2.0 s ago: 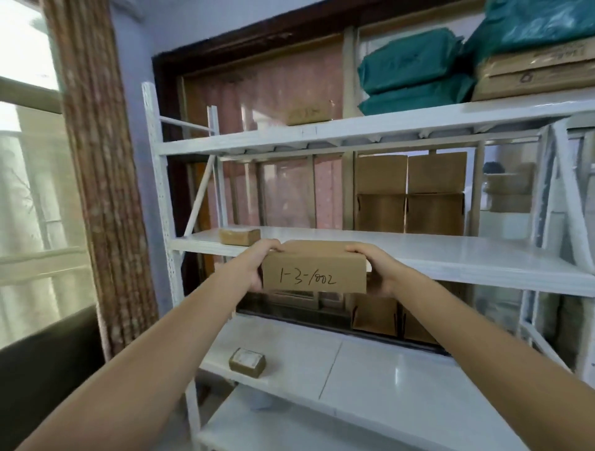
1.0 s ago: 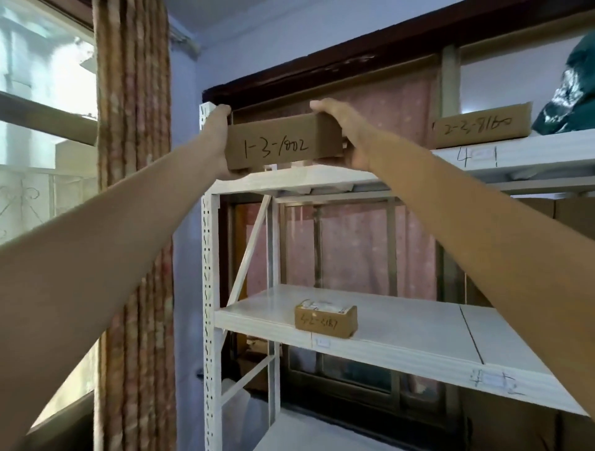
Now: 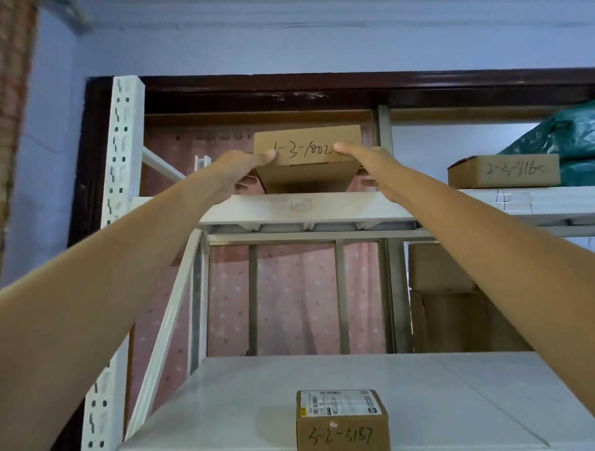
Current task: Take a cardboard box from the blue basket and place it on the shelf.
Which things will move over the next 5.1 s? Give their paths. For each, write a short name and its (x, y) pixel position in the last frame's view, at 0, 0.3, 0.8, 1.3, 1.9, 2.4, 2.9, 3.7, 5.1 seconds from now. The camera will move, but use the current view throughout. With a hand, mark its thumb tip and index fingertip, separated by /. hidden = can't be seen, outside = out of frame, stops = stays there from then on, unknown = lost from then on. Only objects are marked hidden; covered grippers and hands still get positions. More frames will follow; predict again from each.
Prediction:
flat cardboard box marked 1-3-1002: (307, 156) (306, 170) (303, 174) (303, 174) (311, 177) stops
left hand: (275, 152)/(268, 164) (277, 172)/(270, 175) (274, 178)/(267, 182) (273, 179)/(269, 181) (293, 169)/(279, 149) outside/(577, 350) outside outside unknown
right hand: (332, 145)/(349, 153) (327, 167)/(338, 174) (324, 176)/(336, 179) (326, 175)/(338, 181) (382, 185)/(394, 175) outside unknown

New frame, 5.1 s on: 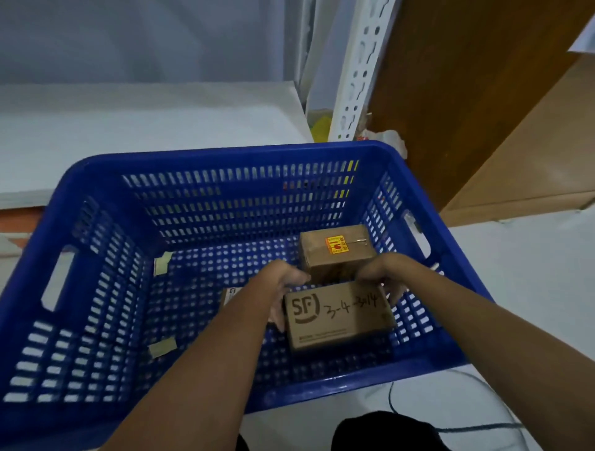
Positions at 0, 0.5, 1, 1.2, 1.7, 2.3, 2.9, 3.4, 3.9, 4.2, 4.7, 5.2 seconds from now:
SF cardboard box marked 3-4-3014: (338, 315) (329, 280) (355, 93) hidden hidden hidden hidden hidden hidden hidden hidden hidden
left hand: (315, 280)/(295, 306) (300, 252)/(285, 270) outside/(268, 97) unknown
right hand: (361, 290)/(370, 287) (356, 247)/(367, 263) (425, 47)/(406, 114) unknown

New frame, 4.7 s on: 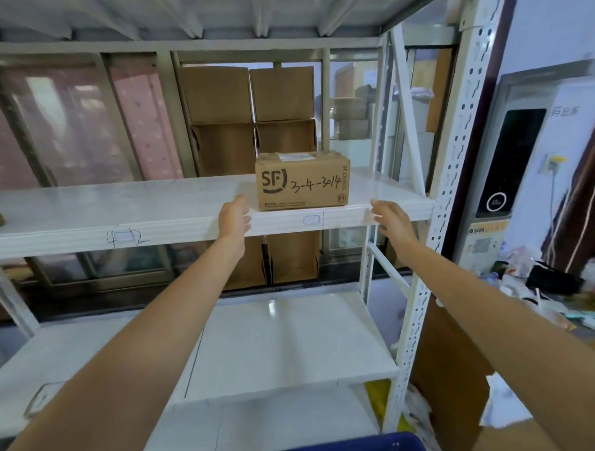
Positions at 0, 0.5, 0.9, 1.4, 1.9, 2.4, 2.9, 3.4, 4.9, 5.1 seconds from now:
small white-labelled box marked 4-3-3007: outside outside outside outside outside outside (394, 431) (359, 345) (185, 372) (188, 373)
left hand: (243, 195)/(246, 203) (321, 295)/(317, 303) (347, 397)/(342, 405) outside outside outside (363, 414)/(356, 418) (322, 329)/(314, 333) (175, 383)/(177, 377) (176, 382)/(179, 377)
right hand: (371, 202)/(372, 205) (404, 289)/(401, 294) (406, 402)/(406, 404) outside outside outside (403, 414)/(402, 416) (362, 319)/(358, 321) (204, 379)/(215, 368) (204, 380)/(216, 369)

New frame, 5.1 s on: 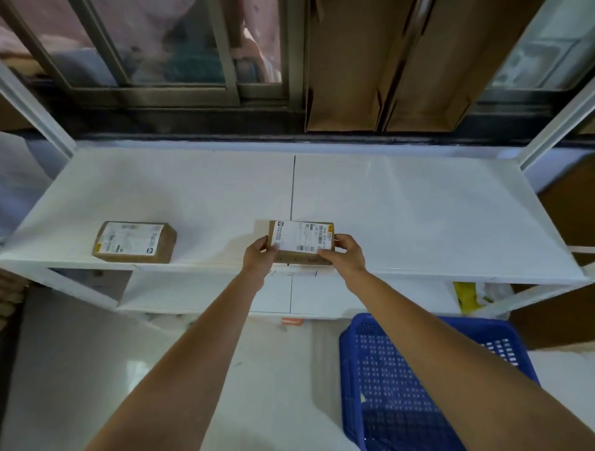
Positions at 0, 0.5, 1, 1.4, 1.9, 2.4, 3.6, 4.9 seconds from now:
cardboard box with yellow fragile sticker: (462, 366) (462, 366) (462, 366) (462, 366) (462, 366) (462, 366) (452, 367) outside
left hand: (278, 247)/(279, 239) (275, 247)/(277, 243) (276, 237)/(265, 228) (356, 253)/(344, 242) (534, 347)/(547, 356) (494, 383)/(497, 390) (436, 361)/(432, 359) outside
right hand: (319, 251)/(331, 239) (318, 251)/(329, 239) (357, 250)/(374, 238) (465, 280)/(477, 265) outside (545, 393)/(546, 386) (472, 360)/(475, 356) outside

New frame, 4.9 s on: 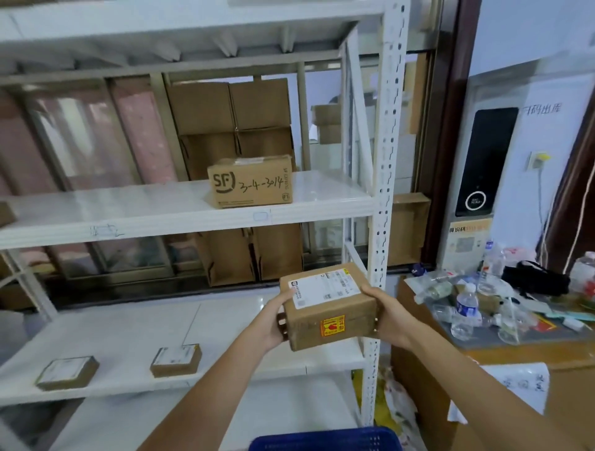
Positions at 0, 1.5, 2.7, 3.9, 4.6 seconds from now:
cardboard box with yellow fragile sticker: (328, 306) (275, 315) (22, 319) (102, 183) (118, 195)
left hand: (298, 290)/(301, 296) (221, 290)/(238, 305) outside (70, 162)/(89, 167) (84, 178)/(101, 185)
right hand: (358, 290)/(351, 293) (292, 298)/(298, 310) (40, 298)/(17, 322) (67, 170)/(82, 168) (81, 186)/(99, 183)

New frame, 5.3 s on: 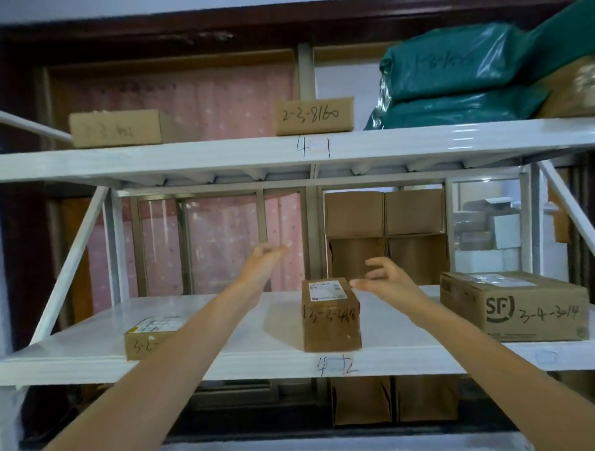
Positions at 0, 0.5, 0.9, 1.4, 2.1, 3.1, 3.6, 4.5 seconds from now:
left hand: (288, 243)/(279, 246) (170, 151)/(165, 153) (49, 116)/(42, 114) (74, 134)/(88, 145) (86, 146)/(91, 151) (267, 110)/(253, 105) (281, 121)/(274, 123) (211, 215)/(208, 212)
right hand: (347, 279)/(361, 262) (227, 184)/(239, 168) (146, 120)/(169, 98) (154, 133)/(173, 124) (160, 135)/(176, 135) (342, 106)/(353, 86) (341, 117)/(345, 98) (294, 214)/(300, 204)

